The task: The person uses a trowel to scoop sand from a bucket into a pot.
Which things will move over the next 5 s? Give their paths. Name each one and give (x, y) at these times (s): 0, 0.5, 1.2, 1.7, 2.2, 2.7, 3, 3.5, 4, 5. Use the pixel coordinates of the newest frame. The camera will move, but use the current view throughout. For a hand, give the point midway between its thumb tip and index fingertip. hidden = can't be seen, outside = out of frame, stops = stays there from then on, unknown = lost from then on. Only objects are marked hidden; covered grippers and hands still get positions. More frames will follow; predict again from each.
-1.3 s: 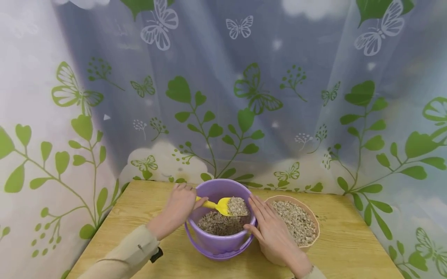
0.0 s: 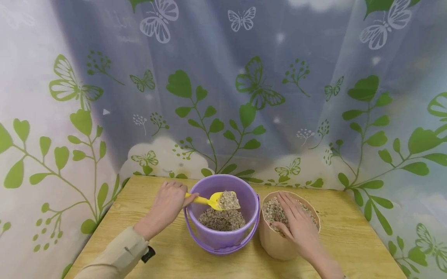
yellow plastic trowel: (212, 201) (217, 195) (255, 194) (276, 203) (284, 207) (284, 206) (280, 206) (266, 200) (264, 196) (240, 184)
left hand: (193, 194) (198, 186) (235, 183) (256, 191) (268, 193) (270, 193) (267, 192) (255, 186) (253, 175) (221, 174)
right hand: (272, 205) (304, 209) (304, 213) (304, 213) (304, 213) (304, 212) (304, 212) (304, 212) (304, 212) (296, 211)

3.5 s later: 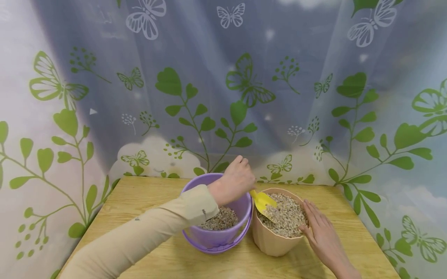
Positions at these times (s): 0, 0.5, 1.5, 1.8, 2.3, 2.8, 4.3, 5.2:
yellow plastic trowel: (258, 198) (256, 194) (232, 183) (215, 183) (205, 195) (195, 213) (206, 218) (215, 208)
left hand: (248, 184) (245, 173) (213, 173) (197, 174) (193, 184) (194, 193) (202, 204) (203, 198)
right hand: (296, 209) (296, 209) (288, 207) (266, 203) (244, 203) stops

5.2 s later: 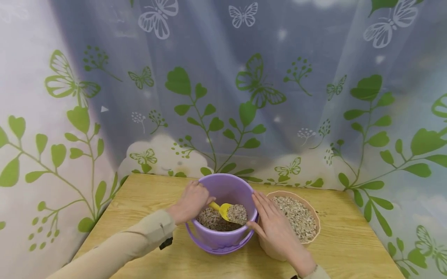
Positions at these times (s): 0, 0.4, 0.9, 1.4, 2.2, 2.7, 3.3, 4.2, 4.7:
yellow plastic trowel: (221, 209) (221, 208) (220, 204) (214, 202) (210, 200) (212, 195) (244, 195) (285, 207) (287, 208)
left hand: (210, 198) (208, 197) (204, 193) (197, 192) (192, 192) (194, 188) (223, 186) (266, 195) (273, 196)
right hand: (249, 205) (249, 205) (249, 205) (250, 205) (275, 202) (305, 211) (306, 216) stops

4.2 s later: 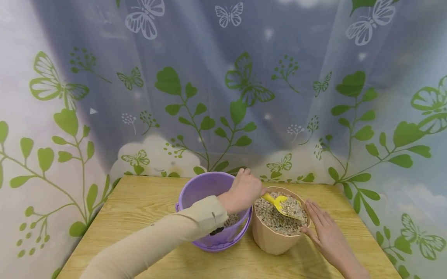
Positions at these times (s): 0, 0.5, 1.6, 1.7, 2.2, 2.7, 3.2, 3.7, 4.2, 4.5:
yellow plastic trowel: (276, 202) (278, 203) (259, 202) (258, 202) (257, 192) (255, 185) (217, 185) (197, 205) (198, 212) (203, 210)
left hand: (258, 191) (265, 192) (250, 187) (248, 185) (248, 171) (239, 171) (201, 173) (190, 189) (194, 194) (195, 197)
right hand: (298, 211) (298, 211) (298, 211) (298, 211) (298, 211) (294, 207) (257, 199) (241, 199) stops

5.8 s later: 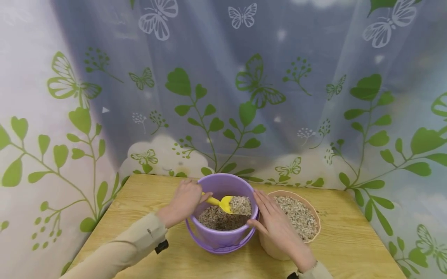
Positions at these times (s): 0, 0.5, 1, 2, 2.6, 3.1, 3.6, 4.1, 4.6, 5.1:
yellow plastic trowel: (221, 204) (216, 199) (211, 198) (213, 197) (238, 190) (270, 194) (285, 203) (286, 202) (282, 199) (268, 194)
left hand: (206, 195) (199, 191) (192, 193) (195, 193) (218, 185) (250, 185) (267, 191) (271, 191) (269, 187) (257, 181)

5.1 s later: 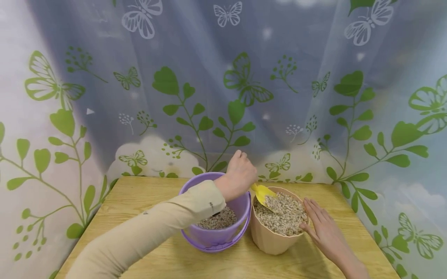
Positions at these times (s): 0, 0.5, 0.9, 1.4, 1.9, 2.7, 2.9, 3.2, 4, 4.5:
yellow plastic trowel: (258, 191) (255, 189) (253, 182) (228, 177) (200, 195) (203, 206) (207, 203) (213, 207) (213, 207) (211, 201)
left hand: (247, 179) (244, 171) (239, 167) (211, 168) (189, 183) (196, 190) (202, 187) (208, 191) (201, 197) (194, 192)
right hand: (296, 207) (297, 207) (296, 207) (272, 202) (244, 200) unknown

